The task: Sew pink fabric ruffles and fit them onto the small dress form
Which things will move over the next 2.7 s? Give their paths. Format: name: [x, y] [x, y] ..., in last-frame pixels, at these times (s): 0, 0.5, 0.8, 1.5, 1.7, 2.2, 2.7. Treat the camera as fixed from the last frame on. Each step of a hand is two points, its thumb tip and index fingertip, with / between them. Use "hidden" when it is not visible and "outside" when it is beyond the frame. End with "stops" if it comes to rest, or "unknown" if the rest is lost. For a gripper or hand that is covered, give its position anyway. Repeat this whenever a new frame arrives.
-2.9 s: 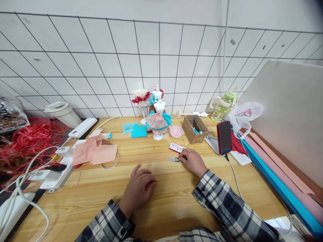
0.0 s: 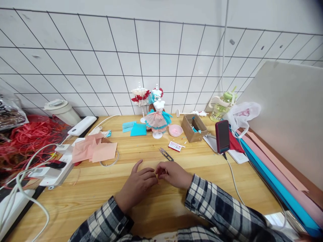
pleated pink fabric ruffle: [156, 176] [148, 173] [156, 171] [149, 184] [149, 189] [152, 197] [154, 189]
left hand: [153, 181]/[160, 185] [150, 172]/[153, 175] [157, 169]/[159, 171] [157, 171]/[157, 176] [158, 175]/[159, 179] [158, 178]/[159, 182] [159, 178]/[159, 181]
right hand: [161, 176]/[156, 175] [155, 173]/[154, 176] [161, 170]/[164, 174] [159, 174]/[156, 170] [157, 176]/[155, 169] [155, 180]/[158, 179] [158, 174]/[160, 173]

